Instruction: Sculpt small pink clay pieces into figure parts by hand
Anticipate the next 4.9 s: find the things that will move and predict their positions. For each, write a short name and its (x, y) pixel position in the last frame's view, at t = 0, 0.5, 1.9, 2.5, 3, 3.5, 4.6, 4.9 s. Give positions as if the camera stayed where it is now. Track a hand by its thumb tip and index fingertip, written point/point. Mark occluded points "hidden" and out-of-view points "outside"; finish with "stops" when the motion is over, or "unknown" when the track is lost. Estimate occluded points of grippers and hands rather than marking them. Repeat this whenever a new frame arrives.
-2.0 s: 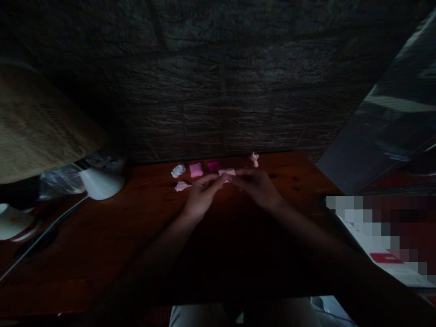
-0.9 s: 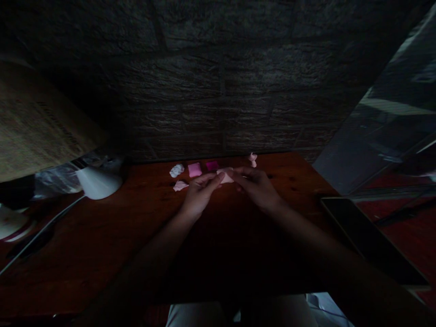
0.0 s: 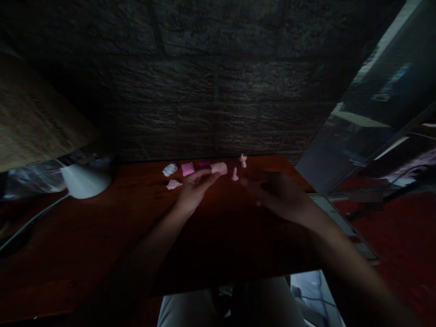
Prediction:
pink clay cup-shaped piece: (219, 168) (223, 173) (223, 172) (223, 171) (221, 174) (220, 176) (226, 175) (222, 175)
left hand: (221, 174)/(217, 174) (225, 178)/(223, 178) (222, 174)/(222, 173) (219, 175)/(219, 173) (216, 170)/(217, 171) (217, 170)/(219, 173) (227, 184)/(218, 169) (228, 184)/(219, 170)
right hand: (241, 181)/(240, 187) (225, 170)/(226, 179) (220, 177)/(220, 176) (219, 178)/(216, 177) (222, 175)/(220, 182) (222, 176)/(220, 182) (227, 172)/(224, 172) (224, 170)/(221, 176)

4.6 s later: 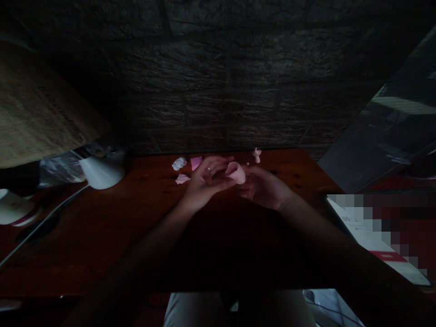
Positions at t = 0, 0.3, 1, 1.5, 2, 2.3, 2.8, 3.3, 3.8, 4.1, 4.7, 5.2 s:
pink clay cup-shaped piece: (236, 172) (232, 172) (235, 173) (235, 183) (234, 189) (233, 186) (220, 169) (220, 165) (224, 168) (226, 171) (231, 173) (230, 173)
pink clay stem with flared base: (247, 164) (247, 164) (247, 164) (247, 164) (247, 164) (247, 164) (246, 169) (229, 184) (232, 190) stops
left hand: (237, 182)/(227, 165) (238, 182)/(229, 166) (236, 183)/(234, 166) (234, 187)/(238, 186) (235, 194)/(238, 194) (233, 187)/(235, 188) (220, 165)/(219, 167) (219, 166)/(222, 162) (223, 174)/(220, 168) (229, 180)/(221, 166) (231, 182)/(229, 168) (232, 182)/(228, 170)
right hand: (238, 168)/(234, 168) (234, 166)/(231, 172) (236, 168)/(233, 172) (234, 175)/(231, 182) (232, 178)/(233, 190) (240, 168)/(240, 183) (243, 171)/(244, 177) (227, 187)/(229, 189) (233, 186)/(231, 182) (233, 176)/(228, 174) (234, 178)/(229, 177) (234, 185)/(228, 175)

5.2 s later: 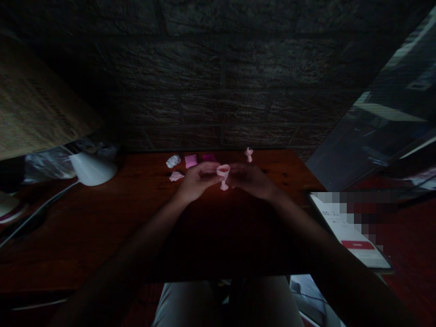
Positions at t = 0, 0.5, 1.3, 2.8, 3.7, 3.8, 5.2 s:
left hand: (224, 179)/(221, 168) (222, 172)/(218, 161) (224, 173)/(223, 166) (223, 173)/(226, 163) (225, 176)/(225, 163) (225, 176)/(225, 164) (223, 169)/(224, 164)
right hand: (226, 182)/(220, 173) (226, 177)/(222, 168) (222, 188)/(222, 185) (227, 171)/(238, 186) (228, 171)/(232, 180) (227, 171)/(232, 180) (229, 161)/(230, 170)

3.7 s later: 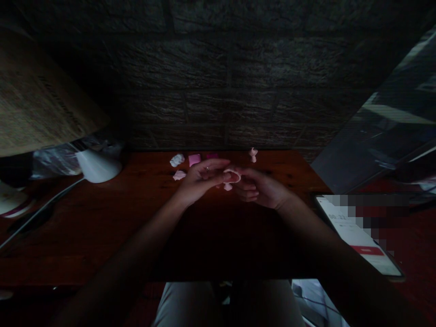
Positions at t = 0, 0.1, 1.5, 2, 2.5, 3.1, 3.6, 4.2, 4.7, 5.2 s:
pink clay cup-shaped piece: (232, 176) (232, 176) (231, 165) (229, 163) (227, 164) (228, 168) (227, 171) stops
left hand: (230, 176)/(230, 163) (230, 175)/(230, 164) (228, 169)/(229, 164) (227, 168)/(228, 169) (226, 163)/(228, 167) (225, 167)/(226, 162) (226, 169)/(227, 163) (223, 170)/(227, 166) (223, 170)/(226, 170) (220, 170)/(224, 169)
right hand: (233, 170)/(238, 180) (233, 171)/(238, 181) (235, 161)/(235, 170) (231, 164)/(231, 177) (230, 166)/(230, 177) (230, 165)/(230, 176) (229, 167)/(228, 175) (230, 168)/(230, 175) (231, 170)/(234, 178) (223, 178)/(221, 180)

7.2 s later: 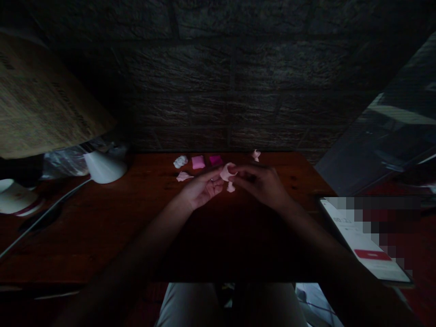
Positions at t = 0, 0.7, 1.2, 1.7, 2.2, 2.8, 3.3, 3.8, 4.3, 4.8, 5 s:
left hand: (224, 168)/(223, 168) (234, 183)/(233, 164) (234, 181)/(228, 169) (229, 179)/(227, 167) (228, 179)/(227, 169) (227, 174)/(228, 167) (228, 175)/(229, 168) (228, 175)/(229, 168) (230, 177)/(229, 167) (230, 177)/(225, 163) (227, 172)/(226, 169)
right hand: (229, 179)/(228, 175) (232, 177)/(231, 174) (232, 176)/(230, 168) (232, 178)/(229, 170) (232, 179)/(228, 172) (234, 182)/(227, 167) (232, 184)/(226, 168) (232, 183)/(225, 168) (235, 181)/(228, 168) stops

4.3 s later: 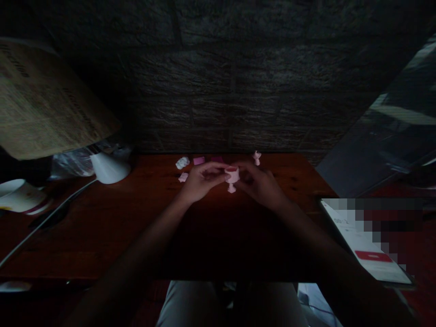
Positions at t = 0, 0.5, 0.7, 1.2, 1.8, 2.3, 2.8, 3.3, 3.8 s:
right hand: (235, 182)/(229, 169) (229, 188)/(228, 164) (233, 180)/(229, 166) (238, 169)/(239, 166) (238, 170)/(237, 164) (238, 170)/(238, 162) (236, 171)/(236, 163) (242, 168)/(240, 163) (241, 169)/(241, 165)

